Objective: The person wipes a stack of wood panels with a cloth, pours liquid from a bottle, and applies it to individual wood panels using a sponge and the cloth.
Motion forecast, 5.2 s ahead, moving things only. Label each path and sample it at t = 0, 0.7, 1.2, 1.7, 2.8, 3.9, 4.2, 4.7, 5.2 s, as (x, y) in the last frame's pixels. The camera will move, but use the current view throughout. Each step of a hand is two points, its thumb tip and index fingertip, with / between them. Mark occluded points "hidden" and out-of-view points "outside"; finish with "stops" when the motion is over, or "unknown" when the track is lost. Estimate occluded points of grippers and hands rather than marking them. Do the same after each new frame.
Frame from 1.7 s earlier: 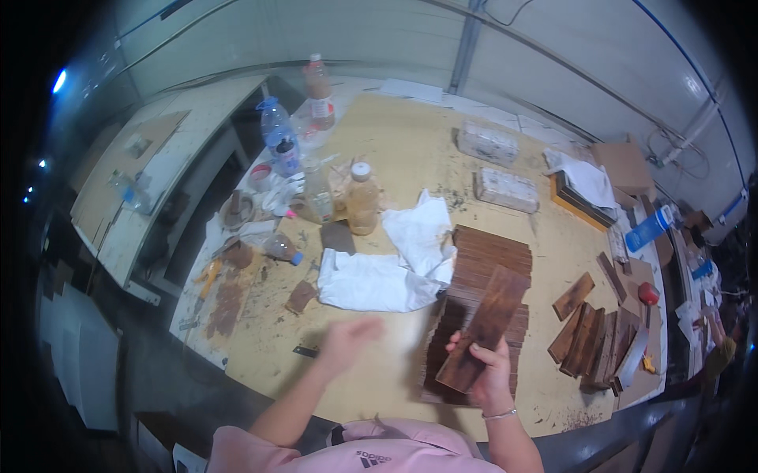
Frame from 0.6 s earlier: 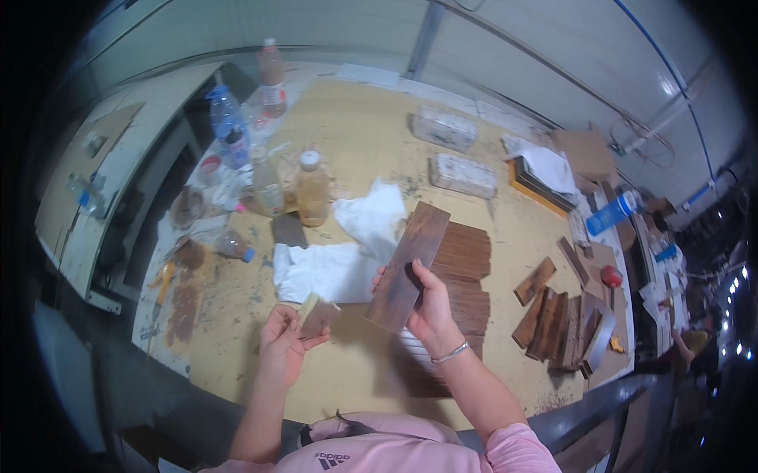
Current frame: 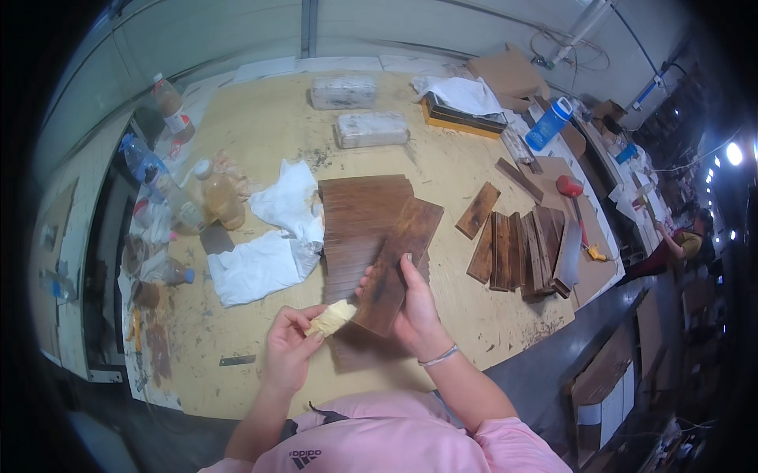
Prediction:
dark brown wood panel: (397, 267) (412, 267) (412, 263) (421, 262) (395, 269) (275, 301) (279, 299) (283, 304) (275, 309)
yellow sponge with brown-stained face: (332, 318) (332, 311) (374, 345) (355, 343) (284, 339) (152, 359) (157, 359) stops
left hand: (322, 338)/(311, 317) (337, 333)/(325, 321) (361, 359)/(359, 337) (347, 358)/(349, 331) (271, 352)/(275, 323) (164, 368)/(153, 357) (167, 364)/(156, 355) (172, 368)/(159, 357) (163, 365)/(153, 357)
right hand: (407, 255)/(377, 265) (432, 255)/(394, 257) (432, 254)/(395, 255) (439, 252)/(402, 251) (409, 260)/(384, 249) (277, 294)/(267, 287) (277, 295)/(273, 282) (278, 301)/(275, 288) (274, 306)/(265, 304)

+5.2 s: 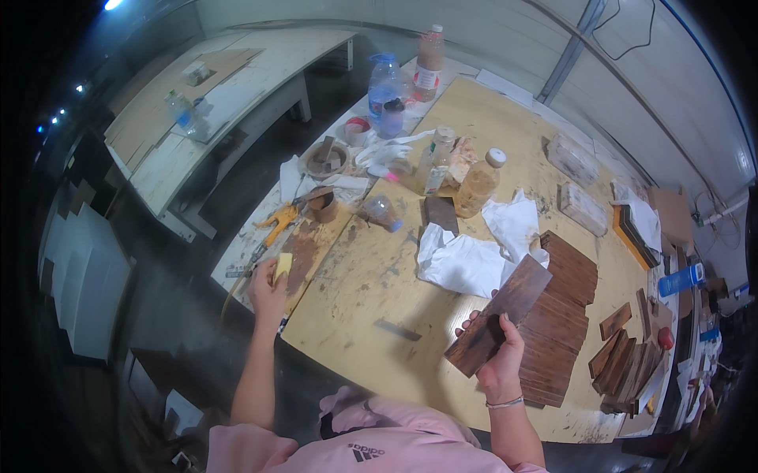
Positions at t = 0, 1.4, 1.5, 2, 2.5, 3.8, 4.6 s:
dark brown wood panel: (499, 316) (575, 347) (576, 349) (571, 346) (546, 356) (552, 353) (578, 360)
yellow sponge with brown-stained face: (282, 268) (579, 385) (584, 387) (578, 364) (605, 363) (640, 380) (634, 377)
left hand: (281, 274)/(275, 260) (496, 380)/(515, 365) (501, 382)/(518, 368) (497, 362)/(514, 348) (510, 360)/(537, 349) (545, 384)/(570, 369) (540, 377)/(561, 365)
right hand: (504, 314)/(486, 305) (572, 342)/(575, 329) (574, 344)/(577, 332) (570, 347)/(569, 333) (545, 361)/(547, 339) (550, 351)/(539, 354) (580, 346)/(570, 348)

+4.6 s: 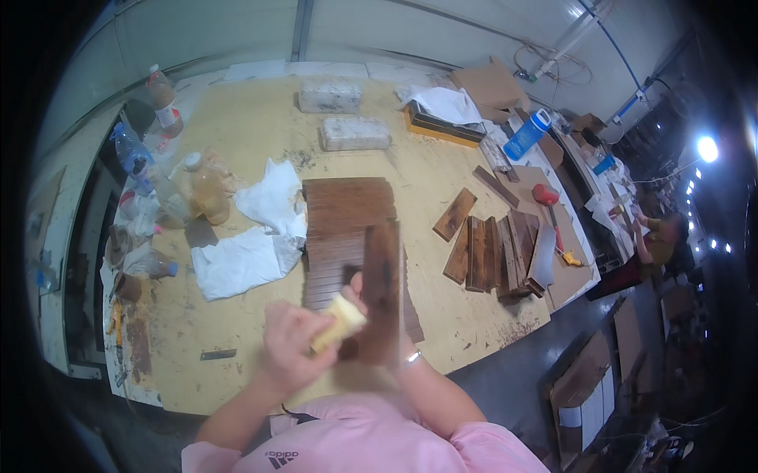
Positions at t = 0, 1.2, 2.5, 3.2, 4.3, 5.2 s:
dark brown wood panel: (381, 293) (416, 288) (406, 248) (404, 284) (408, 307) (430, 289)
yellow sponge with brown-stained face: (338, 323) (220, 313) (157, 345) stops
white cloth: (255, 240) (255, 240) (324, 292) (298, 309) (303, 307) (294, 312)
left hand: (328, 339)/(327, 321) (226, 327)/(218, 319) (362, 341)/(368, 340) (323, 344)/(341, 330) (302, 329)/(314, 310) (279, 303)/(280, 295)
right hand: (373, 278)/(358, 288) (426, 269)/(412, 276) (377, 264)/(361, 257) (411, 260)/(395, 272) (399, 286)/(382, 310) (441, 275)/(435, 280)

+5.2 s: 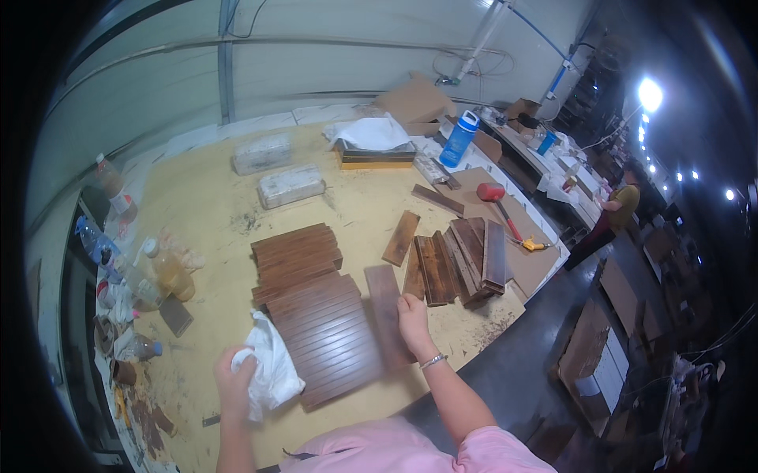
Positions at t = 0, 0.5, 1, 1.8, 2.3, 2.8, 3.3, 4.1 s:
dark brown wood panel: (388, 317) (403, 330) (408, 339) stops
white cloth: (268, 367) (252, 361) (231, 359) stops
small bunch of wood panels: (426, 266) (426, 266) (426, 266) (414, 267) (404, 274) (411, 277) (487, 244) (495, 244)
left hand: (254, 362)/(254, 354) (230, 363)/(225, 360) (365, 274)/(361, 269) (403, 298)/(382, 282) (404, 281)/(399, 288) (408, 290)/(406, 290) (488, 257)/(480, 246) (414, 279)/(411, 267)
right hand: (398, 301)/(394, 306) (409, 319)/(407, 324) (420, 315)/(428, 297) (425, 287)/(434, 278) (410, 295)/(412, 284) (416, 289)/(419, 276) (491, 264)/(498, 248) (513, 279)/(523, 263)

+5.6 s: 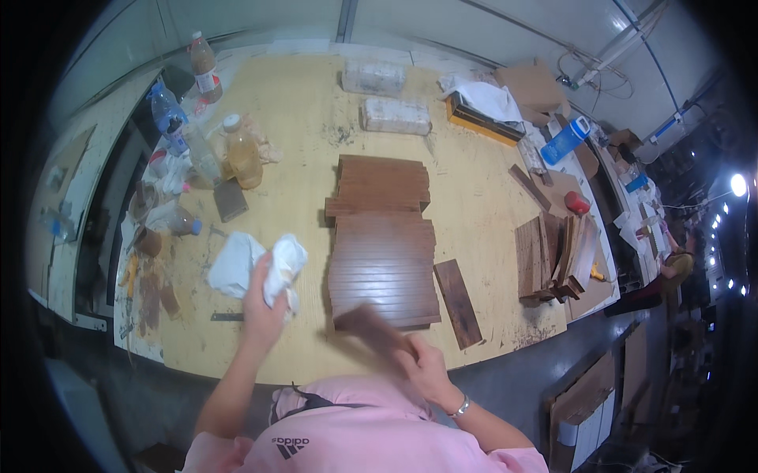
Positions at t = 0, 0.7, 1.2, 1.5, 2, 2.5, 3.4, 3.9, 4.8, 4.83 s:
yellow sponge with brown-stained face: (169, 299) (169, 299) (170, 302) (170, 304) (192, 279) (296, 274) (337, 303) (341, 294) (315, 288) (317, 288)
white cloth: (258, 266) (269, 215) stops
brown wood panel with amber patches: (377, 335) (355, 308) (340, 311) (323, 303) (344, 264) (404, 259) (422, 256) (418, 260) (409, 255) (405, 254)
left hand: (292, 300)/(289, 284) (290, 238)/(297, 217) (182, 299)/(181, 296) (181, 313)/(168, 313) (204, 300)/(189, 277) (295, 297)/(291, 263) (342, 321)/(325, 298) (334, 307)/(326, 287) (324, 309)/(304, 285) (325, 310)/(307, 286)
right hand: (397, 351)/(399, 343) (369, 318)/(367, 314) (350, 318)/(349, 313) (334, 309)/(335, 309) (344, 271)/(345, 261) (402, 260)/(403, 242) (423, 254)/(415, 238) (422, 257)/(409, 243) (419, 244)/(417, 237) (415, 244)/(413, 236)

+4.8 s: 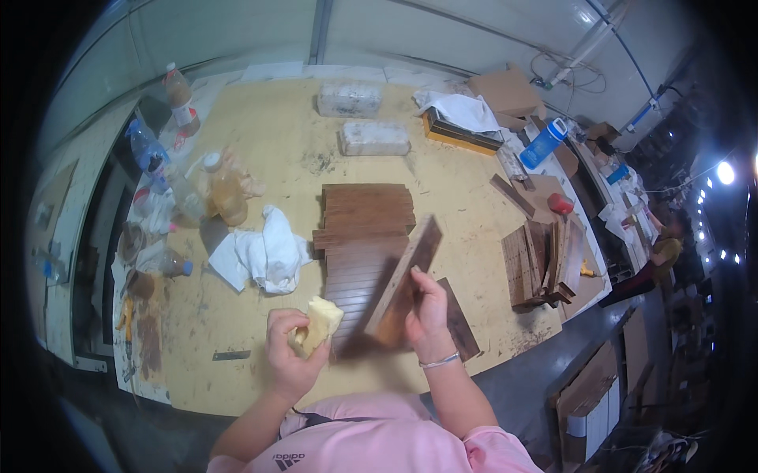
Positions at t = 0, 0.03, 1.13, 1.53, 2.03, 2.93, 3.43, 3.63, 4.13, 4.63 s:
yellow sponge with brown-stained face: (317, 326) (319, 326) (304, 268) (301, 274) (299, 271) (384, 324) (383, 327) (408, 346) (368, 329) (201, 321)
brown wood panel with amber patches: (404, 281) (400, 281) (364, 315) (365, 311) (372, 311) (382, 309) (432, 289) (443, 282) (444, 280) (407, 306)
left hand: (326, 342)/(306, 323) (328, 343)/(308, 323) (309, 282)/(298, 264) (316, 285)/(298, 269) (304, 284)/(290, 266) (373, 338)/(374, 317) (377, 339)/(368, 321) (398, 359)/(392, 345) (366, 342)/(358, 327) (187, 322)/(188, 322)
right hand: (413, 270)/(410, 263) (409, 270)/(406, 263) (369, 327)/(370, 287) (372, 325)/(378, 288) (379, 317)/(384, 286) (380, 299)/(362, 311) (433, 265)/(420, 269) (452, 258)/(436, 258) (446, 258)/(436, 260) (407, 288)/(395, 298)

